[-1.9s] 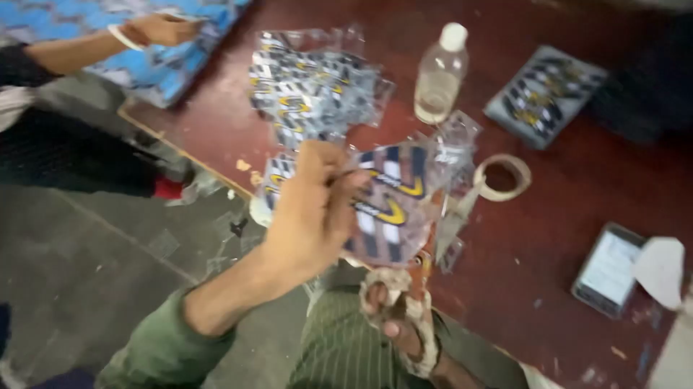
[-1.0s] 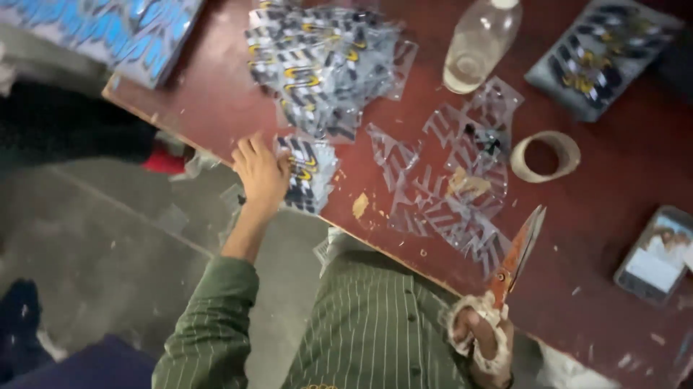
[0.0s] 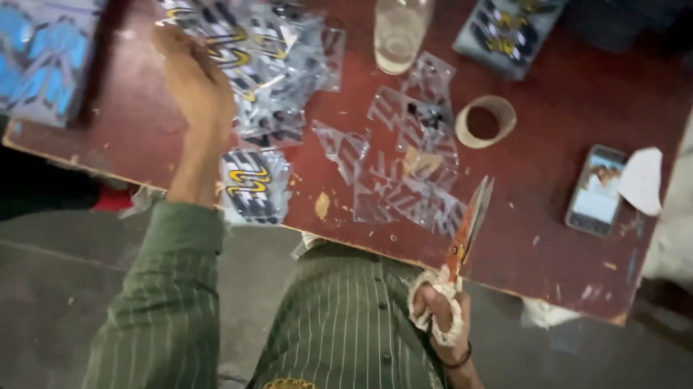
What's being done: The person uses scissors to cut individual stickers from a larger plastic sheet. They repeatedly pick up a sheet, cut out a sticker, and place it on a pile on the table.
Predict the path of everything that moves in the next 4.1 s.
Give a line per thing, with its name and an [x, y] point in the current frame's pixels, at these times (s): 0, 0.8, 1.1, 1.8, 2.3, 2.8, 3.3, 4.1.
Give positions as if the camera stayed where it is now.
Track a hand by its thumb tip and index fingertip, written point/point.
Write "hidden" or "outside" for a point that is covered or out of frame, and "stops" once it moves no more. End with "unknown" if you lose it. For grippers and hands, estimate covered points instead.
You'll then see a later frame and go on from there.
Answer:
orange scissors with cloth-wrapped handles: [456, 255] [430, 224] [439, 228] [439, 228] [439, 228] [425, 228] [441, 247] [409, 269]
navy and yellow sticker sheet: [225, 49] [283, 177] [282, 188] [284, 202] [280, 208] [301, 205] [319, 191] [352, 176]
left hand: [196, 54]/[177, 29] [250, 181]/[249, 187] [258, 187]/[254, 198] [259, 205]/[254, 211] [255, 207]/[251, 212] [302, 200]/[279, 194] [294, 196]/[296, 184] [337, 162]/[315, 164]
right hand: [430, 287]/[423, 309] [442, 267]/[455, 253] [503, 253]/[525, 234] [561, 261]/[591, 225] [570, 236]/[609, 206] [448, 266]/[456, 242] [450, 292]/[443, 290] [410, 295]/[389, 297]

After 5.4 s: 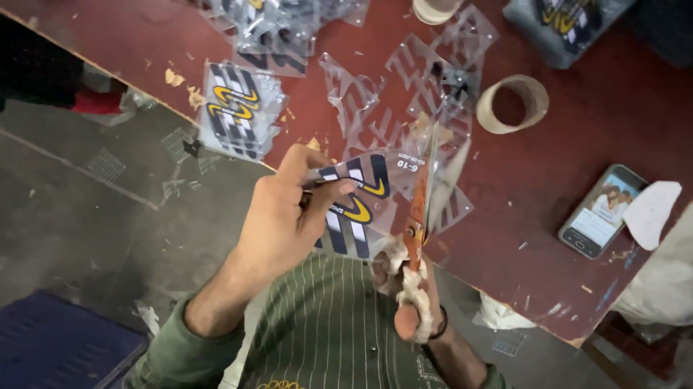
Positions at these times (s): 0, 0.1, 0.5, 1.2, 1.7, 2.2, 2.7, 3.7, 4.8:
orange scissors with cloth-wrapped handles: [416, 232] [408, 224] [437, 199] [419, 207] [379, 171] [336, 156] [344, 144] [327, 158] [357, 192]
navy and yellow sticker sheet: [355, 205] [349, 209] [198, 107] [219, 100] stops
left hand: [346, 184]/[325, 174] [340, 189]/[320, 179] [208, 106]/[163, 98] outside outside outside outside outside outside
right hand: [409, 271]/[396, 262] [400, 266]/[388, 248] [436, 244]/[422, 222] [389, 233]/[396, 225] [347, 219]/[365, 193] [314, 197]/[328, 171] [317, 174]/[363, 182] [322, 212]/[302, 190] [359, 220]/[343, 208]

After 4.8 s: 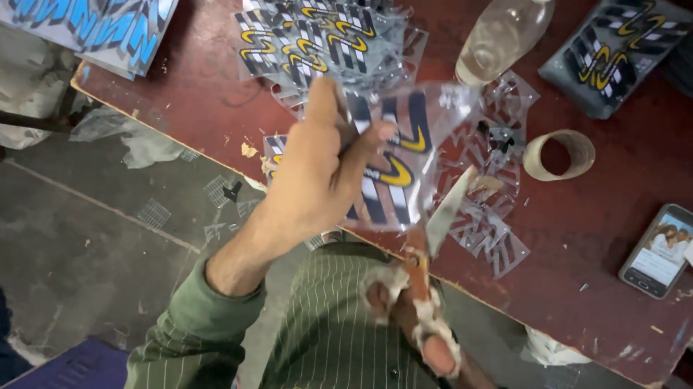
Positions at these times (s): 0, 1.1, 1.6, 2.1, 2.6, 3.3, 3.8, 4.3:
orange scissors with cloth-wrapped handles: [418, 259] hidden hidden [468, 238] [456, 243] [488, 260] [457, 233] [403, 188]
navy and yellow sticker sheet: [388, 157] [332, 198] [297, 178] [299, 176] [290, 162] stops
navy and yellow sticker sheet: [352, 32] [352, 32] [352, 32] [352, 32] [352, 32] [361, 35] [399, 18] [376, 25]
left hand: [380, 122]/[342, 112] [348, 177]/[331, 161] [321, 180]/[308, 168] [304, 165]/[282, 157] [389, 179]/[366, 154] [351, 38]/[349, 28] [366, 35]/[376, 4] [322, 48]/outside

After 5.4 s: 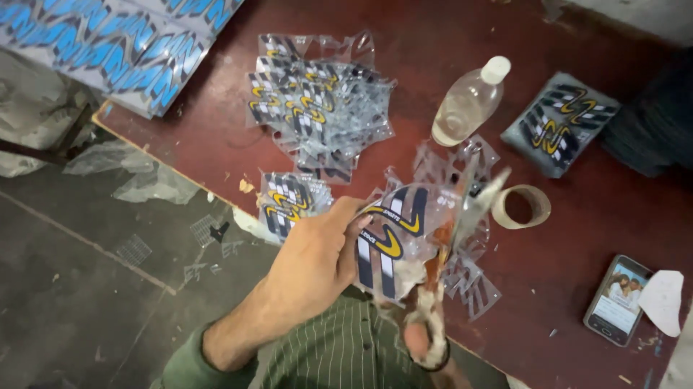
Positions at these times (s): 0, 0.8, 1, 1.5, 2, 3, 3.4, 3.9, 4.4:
orange scissors with cloth-wrapped handles: [437, 270] [440, 313] [440, 311] [391, 254] [393, 264] [415, 262] [393, 287] [397, 284] [413, 283]
navy and yellow sticker sheet: [390, 238] [274, 209] stops
navy and yellow sticker sheet: [306, 115] [306, 115] [325, 92] hidden hidden hidden [353, 188] [369, 193] [385, 224]
left hand: [360, 222]/[365, 209] [331, 133]/[301, 118] [320, 119]/[308, 111] [340, 164]/[346, 148] [310, 160]/[322, 151] [326, 177]/[335, 171] [339, 174]/[339, 168] [352, 214]/[353, 178] [361, 245]/[365, 208]
right hand: [403, 315]/[411, 280] [411, 341]/[413, 340] [408, 343]/[411, 339] [378, 297]/[374, 287] [361, 298]/[417, 287] [409, 300]/[410, 295] [393, 353]/[369, 336] [382, 325]/[379, 319] [400, 317]/[386, 301]

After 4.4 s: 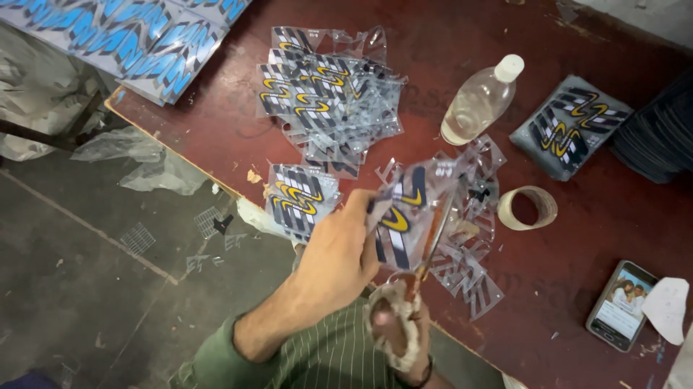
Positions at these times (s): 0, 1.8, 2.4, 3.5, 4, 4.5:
orange scissors with cloth-wrapped handles: [416, 276] hidden [405, 266] [466, 275] [443, 325] [468, 333]
navy and yellow sticker sheet: [401, 214] [307, 198] [307, 198] hidden hidden hidden
navy and yellow sticker sheet: [330, 77] [373, 69] [400, 162] [324, 199] [310, 218] [310, 218]
navy and yellow sticker sheet: [312, 105] [312, 105] [312, 105] [312, 105] [312, 105] [311, 123]
left hand: [367, 236]/[372, 198] [363, 90]/[358, 71] [378, 181]/[367, 170] [318, 214]/[311, 208] [315, 153]/[282, 130] [288, 133]/[287, 122]

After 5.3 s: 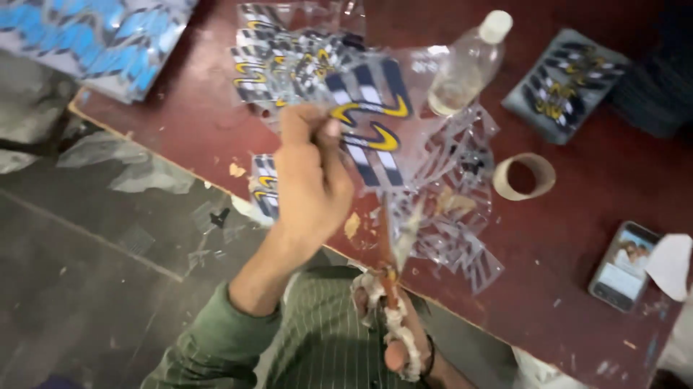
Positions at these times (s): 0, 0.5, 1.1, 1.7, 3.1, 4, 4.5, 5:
orange scissors with cloth-wrapped handles: [389, 272] [399, 254] [406, 259] [424, 244] [434, 268] [404, 256] [371, 244] [392, 212]
navy and yellow sticker sheet: [370, 122] [372, 155] [395, 190] [384, 226] [259, 170] stops
navy and yellow sticker sheet: [316, 65] [316, 65] [316, 65] [316, 65] [338, 59] [294, 62] [338, 11] [377, 91]
left hand: [327, 123]/[326, 117] [335, 158]/[326, 146] [351, 180]/[343, 173] [346, 214]/[342, 208] [329, 59]/[320, 43] [283, 61]/[284, 53] [295, 36]/outside [329, 130]/[338, 63]
right hand: [390, 318]/[367, 283] [387, 291]/[373, 280] [371, 307]/[373, 281] [416, 280]/[399, 258] [413, 305]/[411, 296] [389, 299]/[378, 296] [354, 294]/[354, 283] [356, 298]/[354, 243]

